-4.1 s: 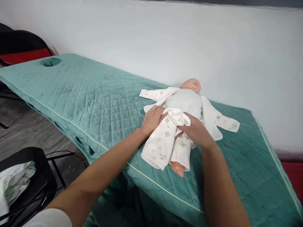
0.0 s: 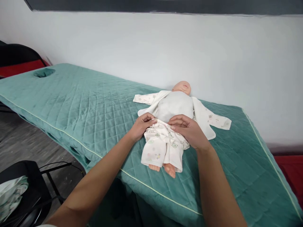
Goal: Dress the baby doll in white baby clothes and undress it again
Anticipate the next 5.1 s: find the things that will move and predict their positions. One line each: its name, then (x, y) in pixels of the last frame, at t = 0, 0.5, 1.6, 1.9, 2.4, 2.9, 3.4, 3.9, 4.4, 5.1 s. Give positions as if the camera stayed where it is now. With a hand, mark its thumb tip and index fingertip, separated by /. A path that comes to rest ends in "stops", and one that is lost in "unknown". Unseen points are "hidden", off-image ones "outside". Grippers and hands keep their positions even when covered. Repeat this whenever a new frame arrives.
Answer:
white patterned baby pants: (163, 143) (165, 138) (165, 138) (165, 138) (166, 140) (165, 135) (165, 137) (167, 138) (166, 137) (168, 137)
left hand: (158, 120)/(154, 121) (152, 113)/(148, 116) (155, 115)/(151, 118) (156, 115)/(152, 118) (167, 122)/(166, 121) (155, 106)/(156, 106) (157, 114)/(159, 111) (158, 116)/(160, 114) unknown
right hand: (170, 127)/(171, 121) (185, 123)/(184, 121) (184, 122)/(185, 118) (183, 122)/(185, 118) (183, 121)/(184, 117) (184, 120)/(184, 119) (184, 131)/(187, 128) (184, 125)/(187, 124) (180, 124)/(184, 119) (190, 118)/(188, 118)

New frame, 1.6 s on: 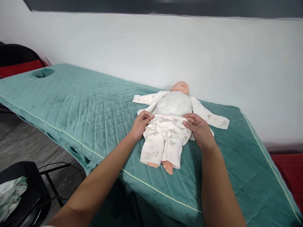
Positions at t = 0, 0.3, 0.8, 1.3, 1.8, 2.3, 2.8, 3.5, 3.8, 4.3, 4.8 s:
left hand: (155, 115)/(151, 118) (155, 115)/(151, 118) (166, 122)/(165, 121) (155, 106)/(155, 106) (156, 114)/(158, 111) (157, 116)/(159, 114) unknown
right hand: (183, 122)/(184, 117) (182, 122)/(183, 118) (182, 121)/(183, 117) (183, 120)/(183, 119) (183, 130)/(186, 127) (183, 125)/(186, 124) (179, 124)/(183, 118) (188, 117)/(187, 118) (190, 118)/(193, 116) (183, 120)/(187, 121) (186, 110)/(192, 114)

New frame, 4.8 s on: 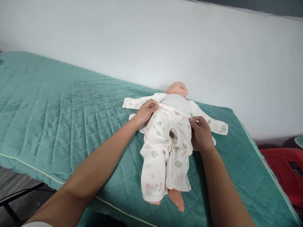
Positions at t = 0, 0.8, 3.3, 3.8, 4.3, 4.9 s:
left hand: (160, 105)/(158, 108) (157, 119)/(156, 117) unknown
right hand: (189, 118)/(193, 121) (190, 122)/(196, 126) (184, 127)/(183, 120) (186, 126)/(183, 121) (188, 124)/(189, 122) (188, 123)/(191, 120)

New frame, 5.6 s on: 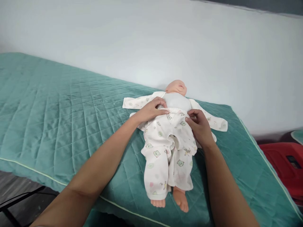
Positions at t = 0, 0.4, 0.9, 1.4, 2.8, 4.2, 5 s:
white patterned baby pants: (169, 150) (169, 148) (172, 144) (172, 143) (170, 138) (171, 141) (171, 141)
white long-sleeved baby shirt: (199, 108) (199, 108) (199, 108) (199, 108) (199, 108) (196, 103) (206, 108)
left hand: (169, 112)/(166, 109) (170, 106)/(164, 106) (171, 96)/(166, 97) (171, 96)/(169, 99) (165, 100)/(170, 97) (143, 104)/(139, 104) (157, 112)/(158, 112)
right hand: (185, 118)/(188, 114) (181, 114)/(188, 116) (184, 100)/(187, 107) (185, 101)/(187, 104) (187, 107)/(185, 100) (188, 118)/(189, 115) (189, 118)/(186, 118)

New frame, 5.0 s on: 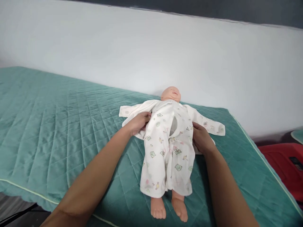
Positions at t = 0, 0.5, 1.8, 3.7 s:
left hand: (153, 120)/(155, 119) (157, 123)/(160, 118) (159, 117)/(162, 119) unknown
right hand: (185, 124)/(182, 125) (183, 127)/(180, 123) (179, 127)/(178, 119) (182, 126)/(180, 123)

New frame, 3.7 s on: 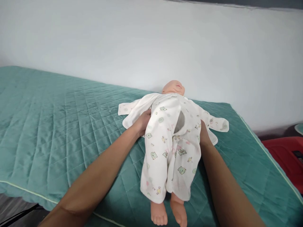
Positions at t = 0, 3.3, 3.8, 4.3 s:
white patterned baby pants: (172, 146) hidden (166, 141) (167, 145)
baby doll: (173, 125) hidden (169, 123) (169, 129)

